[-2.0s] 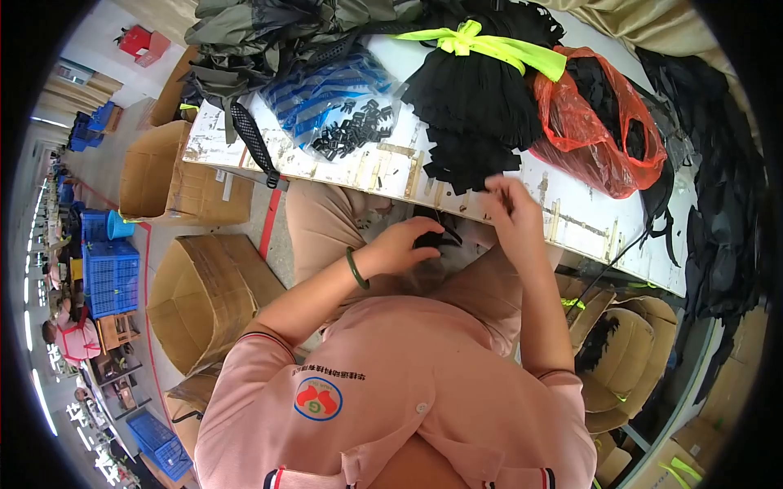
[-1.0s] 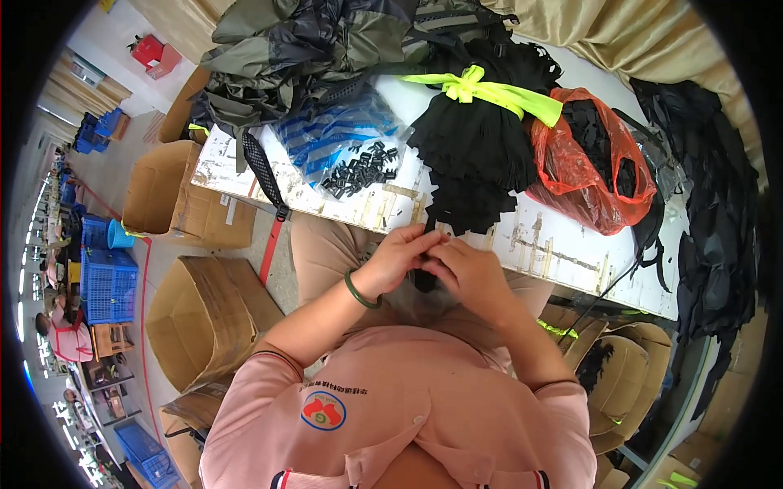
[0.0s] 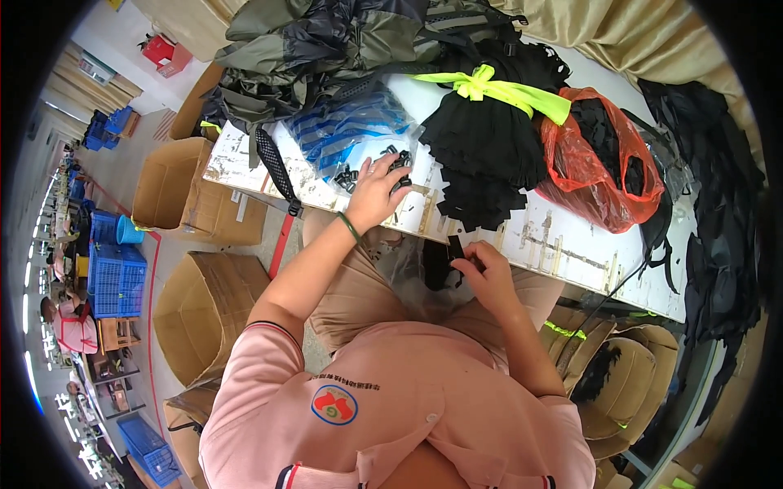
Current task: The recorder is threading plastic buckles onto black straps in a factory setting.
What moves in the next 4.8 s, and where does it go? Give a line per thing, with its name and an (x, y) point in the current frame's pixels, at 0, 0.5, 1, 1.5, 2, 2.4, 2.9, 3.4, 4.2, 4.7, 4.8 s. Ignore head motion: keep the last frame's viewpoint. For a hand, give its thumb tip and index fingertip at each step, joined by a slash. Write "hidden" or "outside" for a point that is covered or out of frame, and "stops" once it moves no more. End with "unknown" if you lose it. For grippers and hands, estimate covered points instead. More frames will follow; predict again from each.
black webbing strap: (456, 251) (448, 248) (457, 262) (456, 278) (454, 280) (453, 280) (457, 273) (495, 320) (462, 295) (441, 296) (443, 290)
left hand: (409, 190)/(408, 169) (409, 193)/(407, 179) (451, 254)/(461, 240) (443, 254)/(451, 246) (440, 255)/(446, 249) (440, 258)/(447, 251) (444, 252)/(448, 250) (439, 251)/(439, 251) (449, 273)/(450, 264) (450, 289)/(451, 280) (451, 296)/(451, 287)
right hand: (457, 264)/(466, 259) (448, 258)/(455, 255) (458, 257)/(461, 255) (457, 262)/(459, 269) (459, 261)/(460, 265) (455, 263)/(457, 267) (464, 258)/(465, 256) (549, 355)/(551, 352) (461, 270)/(462, 268) (464, 276)/(464, 273) (472, 269)/(472, 266)

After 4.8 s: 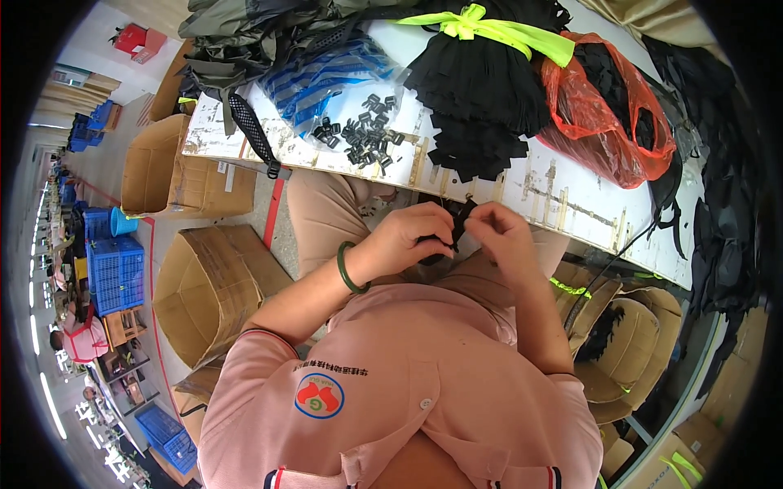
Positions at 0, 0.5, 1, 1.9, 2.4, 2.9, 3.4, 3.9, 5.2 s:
black webbing strap: (438, 247) (435, 266) (413, 266) (408, 267) (400, 276) (413, 269) (427, 219) (404, 260) (433, 262)
small black elastic loop: hidden hidden hidden (458, 231) (449, 237) (451, 207) (451, 208) (459, 233) hidden
left hand: (447, 254)/(447, 243) (444, 227)/(461, 237) (453, 236)/(452, 239) (450, 239)/(450, 238) (447, 241)/(448, 240) (443, 218)/(448, 211) (440, 214)/(442, 204) (448, 241)/(450, 236) (442, 232)/(453, 218)
right hand: (470, 223)/(470, 220) (467, 221)/(474, 218) (500, 179)/(499, 169) (474, 232)/(467, 222) (463, 241)/(455, 231) (457, 232)/(458, 221) (453, 225)/(457, 215) (471, 227)/(473, 230) (466, 229)/(467, 223)

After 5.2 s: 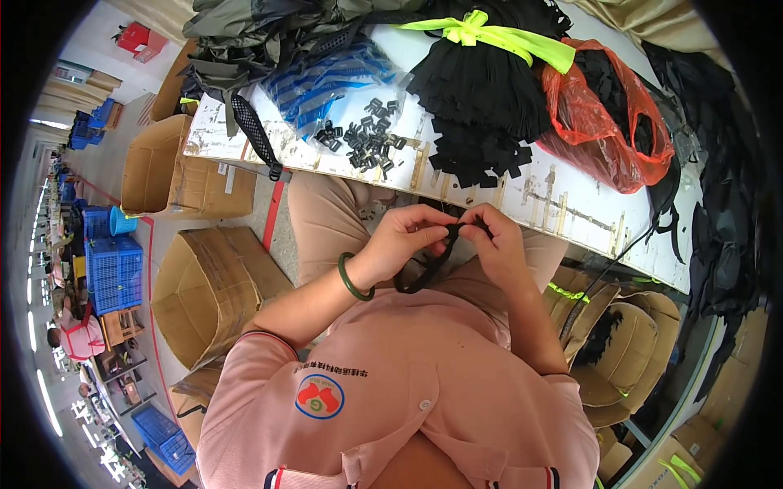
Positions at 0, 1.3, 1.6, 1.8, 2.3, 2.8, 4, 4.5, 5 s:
black webbing strap: (433, 265) (470, 242) (461, 231) (460, 232) (503, 214) hidden hidden hidden hidden
black webbing strap: hidden hidden hidden hidden hidden hidden (442, 211) (439, 223) (448, 226)
left hand: (443, 235)/(453, 222) (462, 247)/(465, 247) (458, 242)/(461, 250) (458, 240)/(462, 248) (451, 243)/(454, 249) (443, 244)/(445, 234) (378, 166)/(390, 156) (431, 202)/(432, 197) (427, 210)/(430, 214)
right hand: (466, 233)/(467, 227) (497, 232)/(500, 234) (483, 219)/(479, 222) (474, 224)/(468, 229) (548, 188)/(542, 192) (470, 98)/(482, 104) (444, 213)/(450, 209) (440, 209)/(445, 215) (451, 211)/(452, 210)

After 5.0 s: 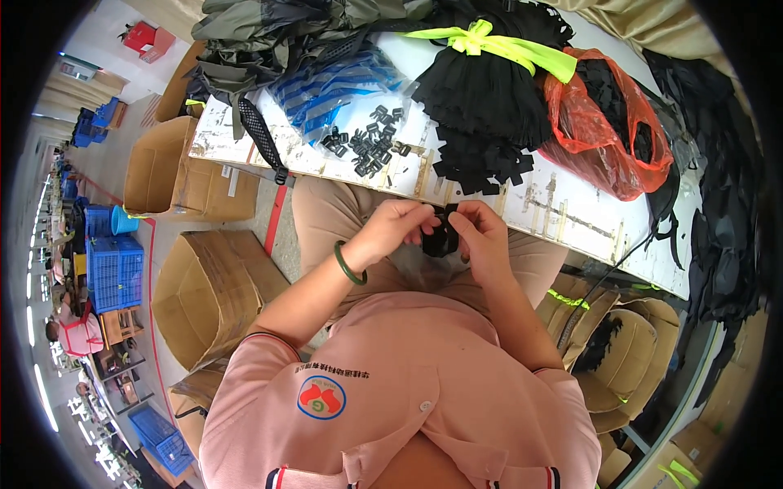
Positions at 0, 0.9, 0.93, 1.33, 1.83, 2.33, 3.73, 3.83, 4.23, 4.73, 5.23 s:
black webbing strap: (450, 232) (453, 257) (453, 257) (439, 254) (437, 271) (444, 267) (400, 286) (401, 286) (403, 284) (433, 231) (434, 225)
small black elastic loop: hidden hidden hidden hidden hidden hidden (455, 236) (453, 239) (445, 236) (453, 215) (459, 216)
left hand: (430, 216)/(433, 220) (435, 227)/(437, 221) (437, 230)/(438, 223) (438, 240)/(439, 227) (443, 258)/(445, 248) (443, 238)/(454, 238) (448, 245)/(448, 248) (449, 247)/(449, 250) (442, 235)/(446, 234) (444, 222)/(448, 213) (450, 225)/(452, 215)
right hand: (454, 217)/(454, 217) (448, 229)/(451, 231) (449, 230)/(451, 231) (452, 241)/(455, 224) (456, 240)/(452, 238) (468, 219)/(471, 218) (470, 240)/(466, 231) (468, 242)/(461, 234) (463, 239)/(458, 229) (456, 234)/(457, 226) (467, 223)/(468, 223)

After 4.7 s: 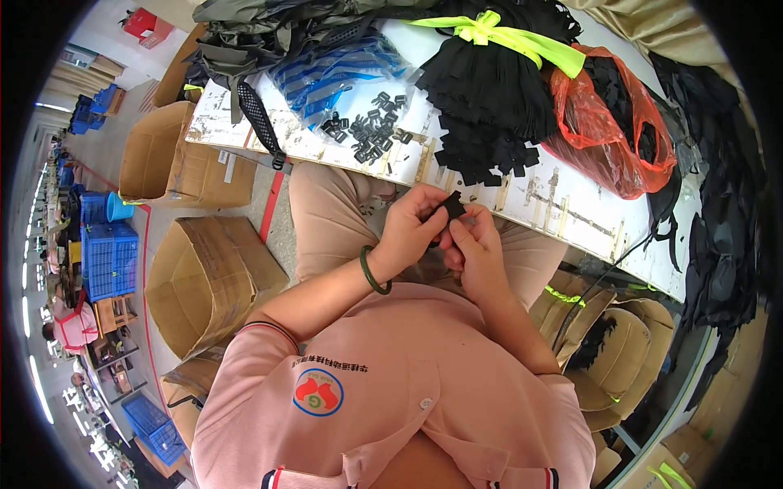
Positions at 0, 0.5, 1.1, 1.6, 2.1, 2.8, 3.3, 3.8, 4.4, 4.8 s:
black webbing strap: (433, 220) (435, 214) (455, 222) (438, 242) (453, 231) (493, 227) hidden hidden hidden hidden
black webbing strap: hidden hidden hidden hidden hidden hidden hidden hidden (471, 200) (445, 216)
left hand: (445, 211)/(449, 203) (451, 215)/(454, 205) (455, 234)/(450, 233) (447, 228)/(457, 225) (462, 244)/(460, 240) (452, 236)/(455, 227) (458, 112)/(469, 106) (472, 145)/(475, 138) (402, 156)/(403, 151) (418, 150)/(414, 139)
right hand: (457, 225)/(458, 216) (469, 214)/(470, 214) (468, 237)/(472, 228) (467, 230)/(470, 226) (470, 231)/(474, 230) (539, 221)/(540, 217) (445, 240)/(451, 234) (462, 218)/(455, 219) (474, 182)/(480, 179) (446, 201)/(449, 206)

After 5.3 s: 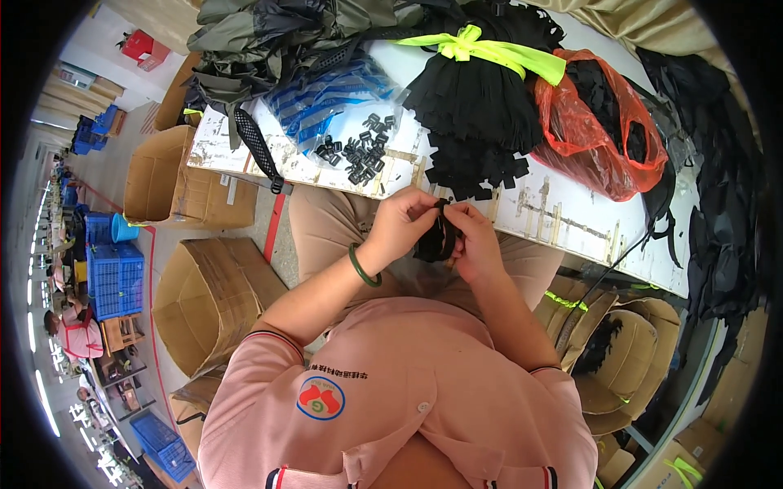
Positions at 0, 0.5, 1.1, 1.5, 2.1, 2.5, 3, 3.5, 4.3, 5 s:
black webbing strap: (444, 232) (436, 230) (445, 261) (434, 263) (440, 264) (423, 279) (406, 268) (403, 273) (398, 294) (411, 275)
black plastic buckle: (439, 205) (436, 223) (443, 226) (443, 234) hidden hidden hidden hidden hidden hidden
small black elastic loop: hidden hidden hidden hidden hidden hidden (496, 197) (456, 233) (445, 246) (446, 224)
left hand: (437, 213)/(439, 207) (429, 212)/(432, 216) (432, 233)/(434, 225) (439, 249)/(437, 236) (435, 236)/(450, 243) (444, 239)/(444, 241) (439, 234)/(456, 239) (442, 242)/(444, 252) (442, 254)/(440, 255) (437, 232)/(442, 224)
right hand: (452, 210)/(453, 213) (448, 246)/(451, 242) (446, 237)/(451, 239) (457, 233)/(457, 236) (463, 227)/(469, 230) (481, 207)/(481, 201) (495, 206)/(505, 202) (475, 237)/(469, 226) (468, 250)/(456, 242) (462, 238)/(465, 224)

